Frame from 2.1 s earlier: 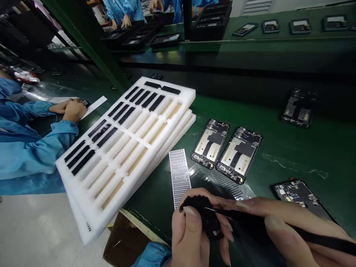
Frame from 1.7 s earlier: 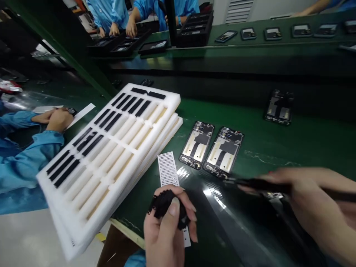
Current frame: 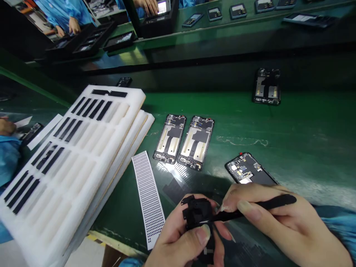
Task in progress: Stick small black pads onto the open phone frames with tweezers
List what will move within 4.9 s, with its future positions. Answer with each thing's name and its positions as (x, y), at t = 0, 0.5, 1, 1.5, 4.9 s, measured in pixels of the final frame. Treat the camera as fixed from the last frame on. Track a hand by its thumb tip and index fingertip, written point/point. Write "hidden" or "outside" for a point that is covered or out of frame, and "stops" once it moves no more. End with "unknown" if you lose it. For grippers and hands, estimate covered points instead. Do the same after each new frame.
black tweezers: (253, 208) (253, 215) (192, 243) (183, 239) (301, 158)
left hand: (209, 230)/(216, 208) (200, 227)/(207, 200) outside/(148, 248) outside/(165, 234) unknown
right hand: (237, 204)/(226, 214) (239, 198)/(227, 211) (181, 246)/(172, 254) (178, 237)/(161, 241) (289, 146)/(288, 155)

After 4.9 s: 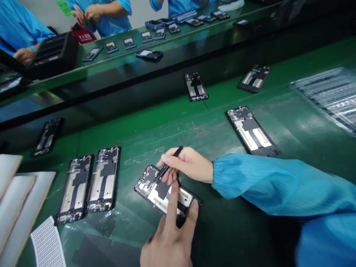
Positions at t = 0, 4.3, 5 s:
black tweezers: (170, 163) hidden outside

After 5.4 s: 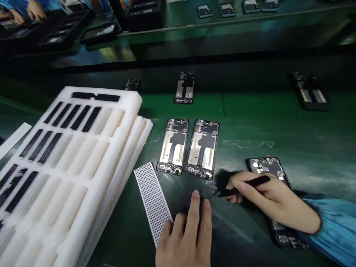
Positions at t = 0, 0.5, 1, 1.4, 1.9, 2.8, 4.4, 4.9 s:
black tweezers: (245, 185) (242, 187) (284, 208) (294, 235) (296, 233) outside (314, 158) (301, 158)
stack of black plastic parts: hidden hidden (206, 235) (223, 246) (226, 249) hidden hidden hidden
left hand: (190, 225)/(206, 201) (188, 229)/(209, 201) (217, 242)/(212, 213) (240, 259)/(236, 228) (239, 256)/(241, 227) unknown
right hand: (233, 183)/(228, 193) (233, 185)/(228, 199) (265, 199)/(254, 215) (274, 226)/(269, 245) (272, 228)/(267, 246) outside (309, 149)/(285, 164) (290, 155)/(275, 156)

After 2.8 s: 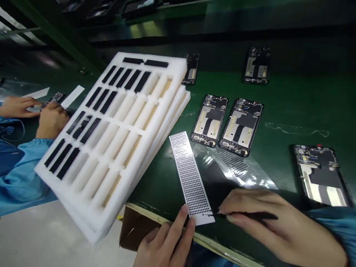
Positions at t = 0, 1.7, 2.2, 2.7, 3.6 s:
black tweezers: (248, 215) outside outside outside outside
right hand: (232, 214)/(222, 215) outside/(345, 149) (355, 140)/(332, 140) outside outside

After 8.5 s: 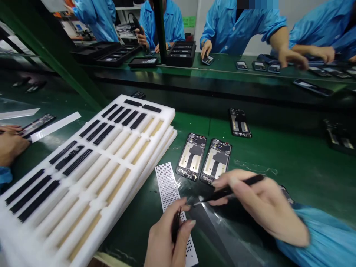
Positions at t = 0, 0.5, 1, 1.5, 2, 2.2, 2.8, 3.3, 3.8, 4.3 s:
black tweezers: (229, 190) (243, 206) (246, 206) (254, 209) (259, 188) (252, 193) (249, 197) (307, 226) (299, 231) (291, 198)
stack of black plastic parts: (177, 224) (198, 227) (202, 227) (202, 226) (175, 227) (184, 228) (213, 231) (239, 233) (249, 242) (172, 240)
left hand: (187, 222)/(188, 203) (185, 209)/(207, 205) (188, 208)/(210, 205) (202, 214)/(216, 207) (181, 214)/(183, 197) (196, 238)/(216, 214) (200, 234)/(219, 209) (252, 241)/(244, 224) (261, 249)/(261, 237) (182, 244)/(168, 209)
right hand: (222, 181)/(207, 192) (235, 195)/(214, 190) (238, 196)/(219, 189) (242, 203)/(223, 191) (257, 178)/(249, 194) (247, 187)/(242, 201) (243, 193)/(238, 203) (297, 220)/(286, 232) (291, 225)/(282, 236) (284, 194)/(270, 207)

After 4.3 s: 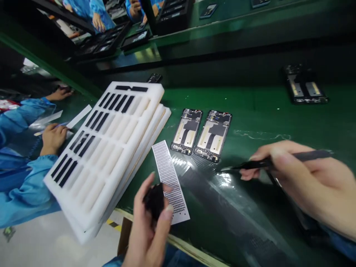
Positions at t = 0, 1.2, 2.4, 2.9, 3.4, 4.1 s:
black tweezers: (275, 161) (192, 222) (322, 152) (335, 163) (351, 140) outside
open phone frame: (295, 200) (295, 200) (295, 200) (295, 200) (303, 192) (286, 186)
left hand: (163, 203)/(154, 178) (155, 244)/(174, 220) unknown
right hand: (267, 157)/(251, 172) (186, 224)/(173, 225) (313, 146)/(301, 168) (310, 161)/(295, 159) outside/(321, 138) outside/(341, 142)

